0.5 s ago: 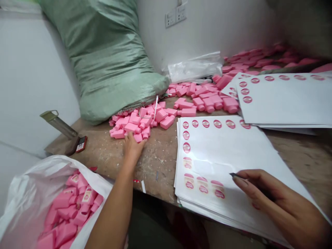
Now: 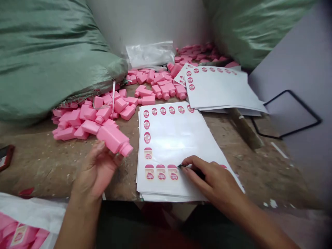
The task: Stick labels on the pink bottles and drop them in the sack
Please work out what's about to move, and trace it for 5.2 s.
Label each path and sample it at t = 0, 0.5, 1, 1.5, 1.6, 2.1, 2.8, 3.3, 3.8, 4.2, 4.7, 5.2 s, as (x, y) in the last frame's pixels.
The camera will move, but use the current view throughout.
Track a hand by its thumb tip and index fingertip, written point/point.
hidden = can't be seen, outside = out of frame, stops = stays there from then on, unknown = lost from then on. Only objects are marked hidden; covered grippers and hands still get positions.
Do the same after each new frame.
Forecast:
black tweezers: (191, 168) (190, 168) (192, 168) (199, 166) (205, 163) (203, 165) (194, 169) (182, 156) (185, 171) (181, 164) stops
pink bottle: (114, 139) (160, 160) (158, 160) (155, 160) (157, 162) (173, 178) (175, 192) hidden hidden hidden hidden hidden
pink bottle: (91, 127) (91, 127) (91, 127) (91, 127) (91, 127) (91, 127) (91, 127) (91, 127) (116, 135) (144, 144) (151, 145) (151, 146)
pink and cream label: (173, 173) (173, 173) (173, 173) (175, 171) (182, 172) (176, 176) (174, 183) hidden hidden hidden hidden hidden
left hand: (107, 140)/(107, 136) (164, 154)/(161, 147) (160, 153)/(159, 148) (157, 151)/(156, 147) (161, 154)/(157, 147) (155, 151)/(170, 152) (189, 191)/(172, 165) (46, 185)/(28, 170) unknown
right hand: (186, 167)/(182, 168) (184, 165)/(182, 167) (185, 165)/(185, 167) (180, 163)/(194, 171) (186, 159)/(199, 169) (183, 161)/(195, 172) (180, 168)/(191, 170) (182, 162)/(180, 159) (179, 168)/(178, 171) (175, 163)/(175, 166) stops

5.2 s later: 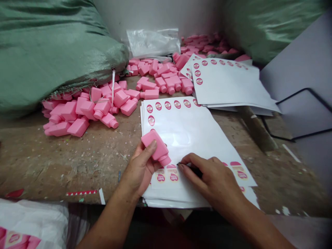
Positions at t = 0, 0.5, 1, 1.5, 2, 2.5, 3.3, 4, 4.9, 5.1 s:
black tweezers: (191, 167) (190, 166) (188, 168) (218, 166) (214, 165) (223, 164) (188, 171) (186, 170) (185, 172) (187, 173)
pink bottle: (156, 147) (156, 147) (155, 149) (170, 166) (179, 177) (180, 183) hidden hidden hidden hidden
pink bottle: (109, 121) (109, 121) (109, 121) (109, 121) (109, 121) (109, 121) (109, 121) (151, 149) (158, 153) (156, 152)
pink and cream label: (173, 173) (173, 173) (173, 173) (193, 179) (187, 178) (187, 183) hidden hidden hidden hidden
left hand: (156, 141)/(156, 136) (156, 141)/(155, 137) (156, 142)/(155, 137) (169, 151)/(169, 146) (167, 155)/(180, 155) (200, 193)/(182, 163) (105, 138)/(96, 126) (146, 145)/(142, 133) (163, 149)/(157, 139) (161, 148)/(156, 138)
right hand: (183, 164)/(183, 168) (182, 165)/(182, 167) (177, 164)/(186, 170) (196, 160)/(210, 172) (190, 160)/(203, 171) (200, 161)/(206, 165) (175, 173)/(176, 169) (180, 170)/(176, 172) (178, 169)/(178, 173) (179, 169)/(179, 173)

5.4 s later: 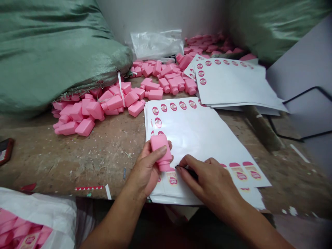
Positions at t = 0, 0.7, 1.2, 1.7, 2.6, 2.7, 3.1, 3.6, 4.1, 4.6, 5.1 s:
black tweezers: (189, 171) (186, 170) (218, 165) (212, 167) (205, 168) (205, 165) (181, 162) (185, 158) (188, 158) (184, 156) (185, 157)
pink bottle: (161, 151) (161, 151) (167, 161) (176, 175) (117, 200) (28, 239) hidden hidden hidden hidden hidden
pink bottle: (85, 127) (85, 127) (85, 127) (85, 127) (85, 127) (85, 127) (85, 127) (91, 127) (155, 152) stops
white label sheet: (198, 142) (198, 142) (198, 142) (198, 142) (198, 142) (198, 142) (198, 142) (198, 142) (208, 148) (203, 144) (208, 147)
pink and cream label: (172, 178) (172, 179) (193, 182) (190, 185) (115, 221) outside hidden hidden hidden hidden hidden
left hand: (166, 147)/(161, 138) (164, 146)/(161, 138) (172, 151)/(167, 142) (160, 152)/(175, 151) (125, 226)/(111, 180) (50, 240)/(32, 206) (84, 135)/(77, 126) (83, 133)/(81, 128) (161, 150)/(157, 137) (163, 152)/(160, 138) (160, 150)/(157, 137)
right hand: (182, 166)/(182, 170) (177, 166)/(184, 172) (192, 162)/(207, 171) (188, 164)/(201, 173) (186, 167)/(191, 161) (185, 166)/(190, 159) (177, 165)/(176, 164) (177, 157)/(176, 160) (182, 156)/(180, 157) (178, 154)/(178, 155) (178, 154)/(180, 157)

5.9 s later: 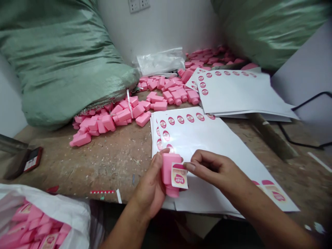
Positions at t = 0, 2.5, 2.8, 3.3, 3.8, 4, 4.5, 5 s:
black tweezers: (203, 165) (219, 170) (232, 172) (229, 182) (232, 187) (229, 186) (230, 183) (238, 183)
pink bottle: (81, 139) (83, 134) (182, 167) (186, 172) (191, 166) (189, 163) (189, 161) (191, 164)
left hand: (161, 151)/(169, 150) (95, 134)/(80, 132) (184, 153)/(181, 153) (187, 163)/(187, 160) (201, 160)/(195, 154) (188, 155)/(191, 153) (185, 153)/(189, 153) (191, 156)/(188, 153)
right hand: (183, 162)/(198, 173) (204, 165)/(212, 172) (216, 167)/(221, 174) (216, 177)/(215, 180) (220, 182)/(219, 186) (217, 179)/(217, 184) (216, 179)/(217, 183) (217, 176)/(230, 187)

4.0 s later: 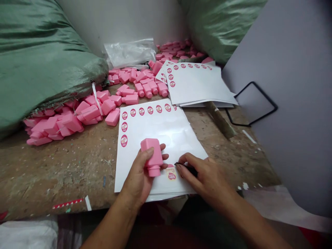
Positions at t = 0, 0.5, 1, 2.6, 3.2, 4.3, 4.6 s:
black tweezers: (188, 168) (188, 166) (193, 165) hidden (179, 154) (185, 163) (185, 162)
pink bottle: hidden hidden hidden hidden (95, 129) (153, 160) (151, 159)
left hand: (152, 148)/(156, 144) (150, 146)/(154, 145) (154, 148)/(154, 145) (44, 167)/(33, 154) (90, 122)/(94, 117) (158, 156)/(156, 146) (156, 155)/(153, 145)
right hand: (179, 164)/(180, 168) (178, 164)/(180, 167) (177, 162)/(188, 170) unknown

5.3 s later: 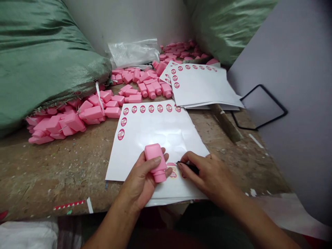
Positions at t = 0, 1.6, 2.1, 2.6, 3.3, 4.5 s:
black tweezers: (190, 166) (202, 167) (211, 166) (220, 166) (203, 168) (205, 166)
pink bottle: (156, 162) (68, 222) hidden hidden hidden hidden
pink bottle: (91, 114) (91, 114) (91, 114) (94, 109) (173, 156) (172, 156)
pink and cream label: (173, 170) (71, 216) hidden hidden hidden hidden
left hand: (160, 158)/(157, 148) (75, 229)/(58, 196) (90, 126)/(84, 115) (105, 113)/(94, 104) (184, 158)/(179, 145) (182, 158)/(178, 146)
right hand: (180, 164)/(183, 167) (184, 163)/(190, 169) unknown

